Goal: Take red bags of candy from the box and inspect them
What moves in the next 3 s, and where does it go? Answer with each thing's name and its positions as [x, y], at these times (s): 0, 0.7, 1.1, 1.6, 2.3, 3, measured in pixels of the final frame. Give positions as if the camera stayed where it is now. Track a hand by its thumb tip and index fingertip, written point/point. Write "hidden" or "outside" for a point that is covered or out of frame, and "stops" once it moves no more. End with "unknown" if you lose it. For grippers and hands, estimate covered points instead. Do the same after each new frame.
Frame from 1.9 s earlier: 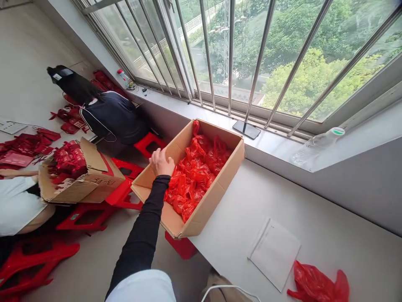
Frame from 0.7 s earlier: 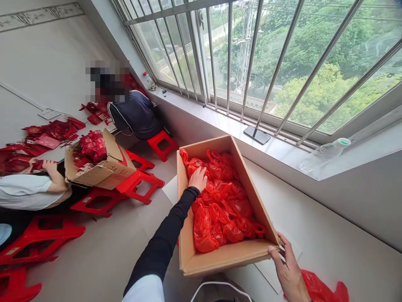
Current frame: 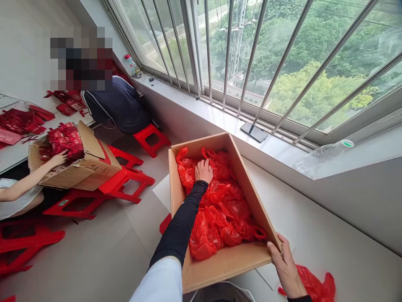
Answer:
open cardboard box of red bags: [220, 211] [219, 208] [219, 207] [223, 204] [234, 198] [234, 198]
red plastic bag of candy: [314, 286] [314, 286] [314, 286] [314, 286] [314, 276] [306, 293]
left hand: [209, 168]/[207, 160] [217, 183]/[217, 179] [209, 222]/[209, 220] [236, 221]/[237, 212] [315, 274]/[311, 259] [289, 279]/[290, 278]
right hand: [271, 241]/[272, 234] [273, 242]/[275, 234] [272, 242]/[275, 234] [272, 244]/[275, 233] [323, 285]/[330, 278] outside/[312, 293]

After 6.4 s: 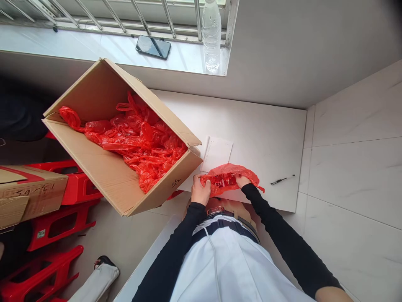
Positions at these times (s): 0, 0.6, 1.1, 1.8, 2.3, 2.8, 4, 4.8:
red plastic bag of candy: [226, 179] [226, 181] [226, 179] [229, 185] [228, 191] [200, 200] [207, 181] [205, 184]
left hand: [207, 181]/[204, 177] [206, 177]/[209, 177] [213, 182]/[207, 169] [233, 193]/[234, 176] [216, 186]/[223, 186] [247, 208]/[243, 198] [212, 182]/[221, 186] [191, 188]/[206, 168]

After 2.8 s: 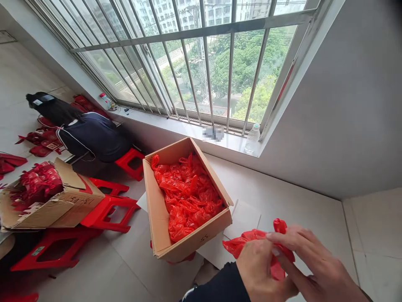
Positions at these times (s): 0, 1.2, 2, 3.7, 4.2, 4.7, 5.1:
red plastic bag of candy: [258, 246] [261, 233] [258, 235] [176, 173] hidden hidden hidden
left hand: [299, 270]/[293, 263] [271, 232]/[274, 241] [247, 235]/[263, 221] [180, 174]/[175, 167] [174, 171]/[169, 164] [161, 172]/[154, 164] [181, 170]/[173, 169]
right hand: [281, 254]/[270, 237] [284, 244]/[279, 244] [287, 242]/[282, 243] unknown

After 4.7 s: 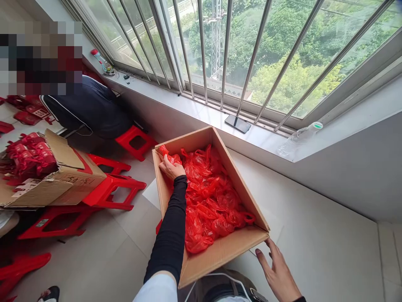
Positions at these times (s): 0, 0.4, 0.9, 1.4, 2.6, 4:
left hand: [174, 166]/[165, 156] [196, 164]/[187, 162] [201, 159]/[198, 150] [195, 161]/[191, 155] [225, 224]/[230, 222] [217, 232]/[227, 223]
right hand: [260, 250]/[262, 237] [259, 246]/[269, 225] [258, 245]/[271, 226] [258, 243]/[269, 224] [262, 248]/[271, 225] [286, 287]/[282, 278]

